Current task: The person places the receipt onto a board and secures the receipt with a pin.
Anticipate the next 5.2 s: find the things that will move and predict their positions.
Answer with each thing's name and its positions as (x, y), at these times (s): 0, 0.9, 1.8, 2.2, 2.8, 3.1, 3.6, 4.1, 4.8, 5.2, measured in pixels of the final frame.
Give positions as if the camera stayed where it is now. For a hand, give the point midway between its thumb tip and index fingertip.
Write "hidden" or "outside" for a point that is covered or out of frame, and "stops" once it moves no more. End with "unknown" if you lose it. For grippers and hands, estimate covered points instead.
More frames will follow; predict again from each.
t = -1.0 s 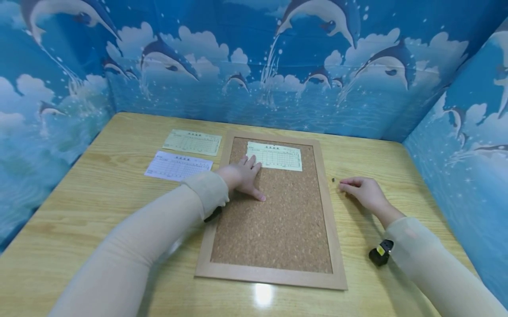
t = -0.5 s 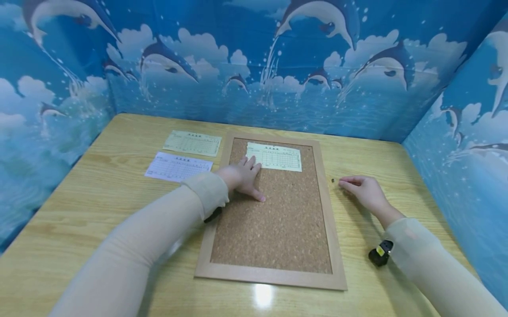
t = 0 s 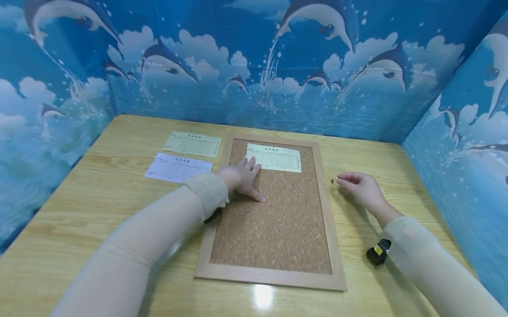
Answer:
small metal thumbtack: (337, 177) (326, 167) (311, 158) (304, 153) (298, 148) (295, 147) (290, 143) (286, 142) (281, 142) (278, 144)
right hand: (338, 178) (327, 168) (311, 158) (305, 154) (298, 148) (295, 147) (290, 143) (286, 142) (281, 143) (277, 144)

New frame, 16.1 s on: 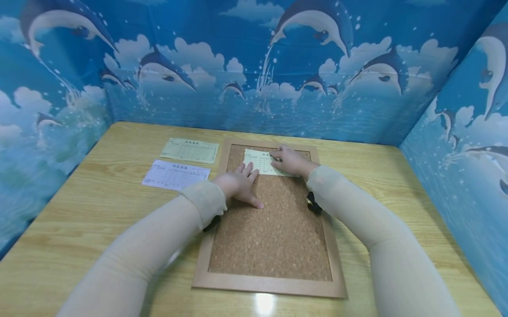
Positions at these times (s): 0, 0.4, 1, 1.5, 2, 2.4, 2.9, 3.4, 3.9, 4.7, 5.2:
right hand: (269, 157) (269, 157) (269, 157) (269, 157) (269, 157) (269, 158) (269, 157) (269, 157) (269, 156) (267, 165) (253, 171)

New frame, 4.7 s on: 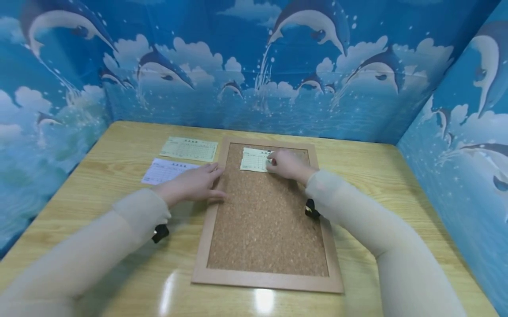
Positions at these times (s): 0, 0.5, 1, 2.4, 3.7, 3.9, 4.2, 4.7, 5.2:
left hand: (225, 182) (204, 178) (183, 173) (149, 170) (148, 171) (151, 171) (155, 171) stops
right hand: (265, 163) (251, 169) (233, 173) (209, 182) (207, 183) (205, 181) (208, 182) (210, 181) (214, 182)

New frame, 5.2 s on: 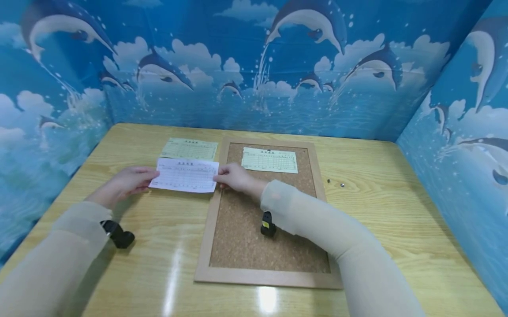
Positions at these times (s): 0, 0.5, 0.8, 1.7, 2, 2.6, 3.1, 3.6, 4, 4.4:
pale lavender paper receipt: (185, 175) (187, 176) (193, 174) (212, 173) (221, 174) (226, 175) (234, 175) (239, 176) (244, 176) (250, 176)
left hand: (159, 173) (159, 174) (163, 175) (181, 176) (189, 176) (195, 178) (202, 178) (208, 178) (212, 178) (219, 178)
right hand: (215, 182) (217, 180) (223, 177) (243, 175) (250, 176) (256, 179) (263, 179) (268, 180) (273, 180) (278, 180)

